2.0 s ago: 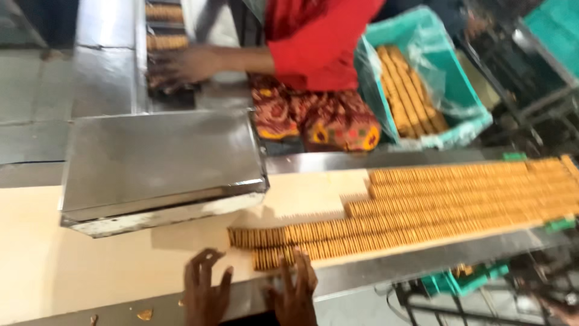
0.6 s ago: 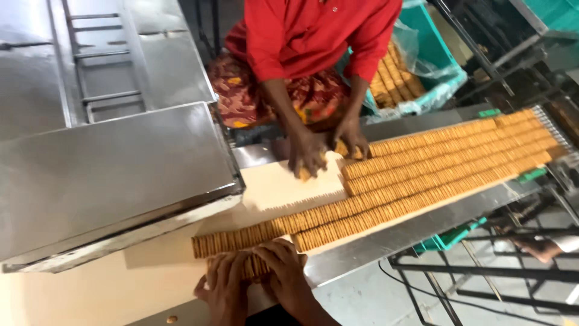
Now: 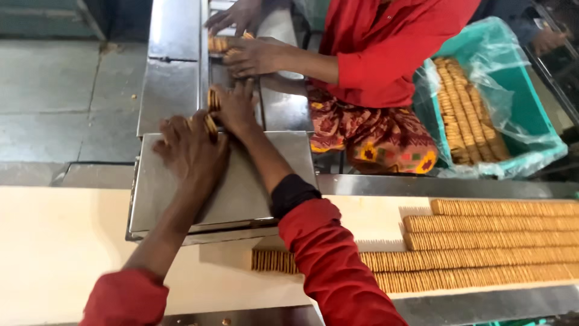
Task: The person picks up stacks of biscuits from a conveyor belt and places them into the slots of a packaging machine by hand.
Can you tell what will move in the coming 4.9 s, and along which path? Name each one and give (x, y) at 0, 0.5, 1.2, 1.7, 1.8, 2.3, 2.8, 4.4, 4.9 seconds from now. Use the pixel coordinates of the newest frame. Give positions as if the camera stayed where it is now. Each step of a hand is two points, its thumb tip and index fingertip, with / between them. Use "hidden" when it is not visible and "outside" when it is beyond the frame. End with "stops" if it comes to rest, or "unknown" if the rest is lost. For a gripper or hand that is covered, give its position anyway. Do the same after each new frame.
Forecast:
stack of biscuits: (194, 126) (235, 116) hidden hidden hidden hidden hidden hidden hidden
stack of biscuits: (226, 98) (230, 85) hidden hidden hidden hidden hidden hidden hidden
stack of biscuits: (267, 261) (267, 261) (254, 262) (239, 266) (238, 267) (231, 280) (205, 198) hidden hidden
stack of biscuits: hidden (288, 268) (288, 268) (275, 272) (273, 274) (263, 288) (256, 179) hidden hidden
left hand: (224, 140)/(206, 117) (242, 122)/(233, 95) (254, 283)/(243, 250) (250, 283)/(249, 254) (250, 284)/(248, 255) (244, 292)/(243, 268) (231, 212)/(221, 183) (244, 194)/(239, 189) (358, 210)/(355, 198)
right hand: (213, 103)/(210, 79) (268, 130)/(273, 114) (259, 298)/(290, 271) (256, 282)/(266, 255) (255, 284)/(265, 254) (255, 293)/(254, 267) (261, 190)/(253, 164) (284, 248)/(280, 234) unknown

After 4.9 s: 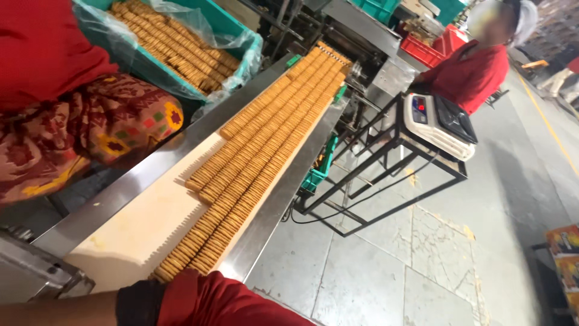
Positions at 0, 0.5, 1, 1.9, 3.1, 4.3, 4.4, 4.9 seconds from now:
left hand: (92, 237)/(81, 228) outside outside outside outside outside outside outside

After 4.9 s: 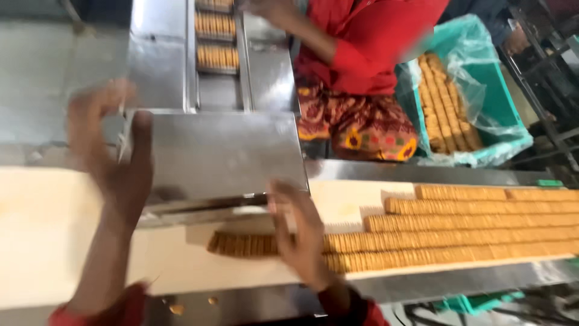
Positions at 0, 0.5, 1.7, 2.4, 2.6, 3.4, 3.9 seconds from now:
stack of biscuits: (232, 245) (232, 245) (207, 153) (227, 82) (225, 66) hidden hidden
stack of biscuits: (264, 245) (264, 245) (247, 113) (225, 39) (225, 39) hidden hidden
left hand: (154, 127)/(145, 116) (217, 270)/(206, 235) (229, 168)/(223, 138) (223, 90)/(218, 67) (201, 74)/(192, 53) (281, 304)/(270, 278) (285, 301)/(277, 272)
right hand: (279, 210)/(277, 189) (243, 291)/(267, 260) (236, 123)/(235, 99) (265, 79)/(267, 68) (245, 104)/(255, 87) (303, 298)/(331, 281) (300, 291)/(315, 272)

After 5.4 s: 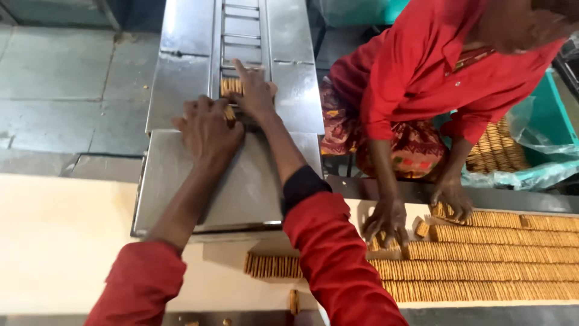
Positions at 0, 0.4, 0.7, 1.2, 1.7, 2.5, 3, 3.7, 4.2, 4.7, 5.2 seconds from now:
stack of biscuits: (214, 114) (232, 106) (227, 86) hidden hidden hidden hidden hidden hidden hidden hidden
stack of biscuits: (240, 87) (226, 72) (226, 72) hidden hidden hidden hidden hidden hidden hidden hidden
stack of biscuits: (262, 265) (262, 265) (262, 265) (262, 265) (236, 279) (207, 224) (210, 128) (235, 89) hidden hidden hidden
stack of biscuits: hidden (285, 279) (285, 279) (285, 279) (275, 284) (278, 214) (237, 99) (234, 59) hidden hidden hidden
stack of biscuits: hidden hidden hidden hidden hidden hidden hidden hidden (309, 300) (298, 304) (287, 312)
stack of biscuits: hidden hidden hidden hidden hidden hidden hidden hidden (342, 300) (338, 307) (327, 319)
left hand: (239, 128)/(229, 106) (232, 112)/(222, 90) (233, 214)/(225, 194) (257, 324)/(256, 319) (218, 300)/(220, 270) (217, 240)/(219, 217) (237, 144)/(221, 124) (204, 130)/(182, 113) outside/(286, 301) outside/(292, 302) outside/(304, 300)
right hand: (231, 93)/(236, 65) (269, 96)/(271, 89) (289, 227)/(292, 203) outside/(290, 299) (256, 309)/(275, 283) (278, 228)/(264, 197) (236, 105)/(234, 80) (290, 194)/(294, 176) outside/(354, 313) (327, 322)/(348, 300) outside/(326, 305)

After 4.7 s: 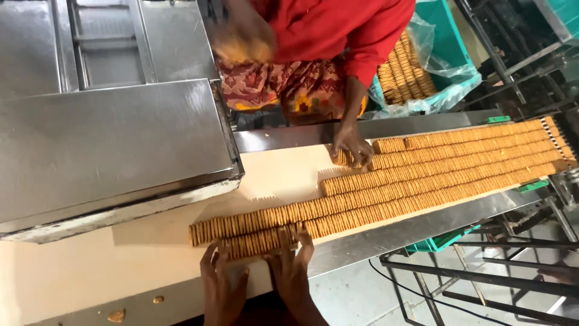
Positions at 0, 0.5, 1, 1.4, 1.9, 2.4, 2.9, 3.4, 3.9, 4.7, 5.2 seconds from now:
stack of biscuits: (236, 247) (227, 257) (102, 149) (98, 57) (101, 16) hidden hidden hidden hidden hidden hidden
stack of biscuits: (273, 240) (264, 254) (172, 122) (124, 20) outside hidden hidden hidden hidden hidden hidden
stack of biscuits: hidden hidden hidden hidden (186, 240) (186, 240) (183, 240) (166, 239) (103, 193) (124, 60) hidden
stack of biscuits: hidden hidden hidden hidden (225, 232) (225, 232) (221, 233) (206, 232) (191, 164) (106, 14) hidden
left hand: (246, 273)/(228, 246) (252, 270)/(243, 242) (140, 171)/(113, 136) (130, 74)/(110, 49) (57, 15)/outside (184, 261)/(167, 232) (199, 255)/(188, 228) (185, 251)/(177, 226) (133, 206)/(128, 177) (138, 77)/(131, 51) (197, 265)/(190, 247)
right hand: (267, 256)/(283, 231) (266, 268)/(264, 242) (189, 144)/(163, 111) (113, 33)/outside (162, 73)/(147, 44) (219, 277)/(235, 244) (200, 270)/(225, 238) (198, 250)/(194, 223) (192, 199)/(160, 170) (166, 36)/(154, 21) (257, 255)/(250, 245)

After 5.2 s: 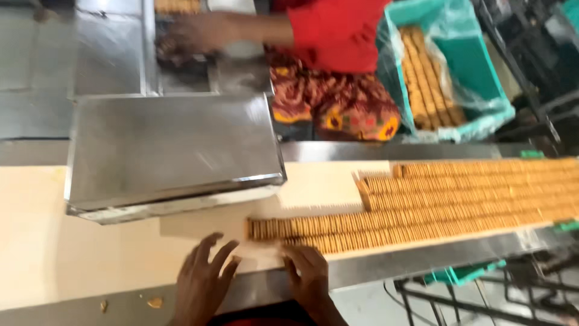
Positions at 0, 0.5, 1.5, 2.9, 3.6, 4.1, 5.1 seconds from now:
stack of biscuits: hidden (285, 245) (264, 255) (169, 2) hidden hidden hidden
stack of biscuits: hidden (316, 241) (301, 255) outside hidden hidden hidden
stack of biscuits: hidden hidden hidden (226, 221) (230, 233) (220, 232) (185, 63)
stack of biscuits: hidden hidden hidden (265, 226) (265, 226) (255, 231) (181, 24)
left hand: (233, 256)/(229, 239) (258, 267)/(261, 253) (277, 269)/(277, 245) (171, 96)/(157, 78) (231, 248)/(226, 221) (228, 246)/(228, 222) (210, 77)/(202, 47)
right hand: (288, 253)/(283, 243) (304, 264)/(327, 242) (291, 271)/(290, 242) (241, 138)/(233, 124) (246, 264)/(271, 237) (240, 250)/(240, 224) (213, 47)/(203, 20)

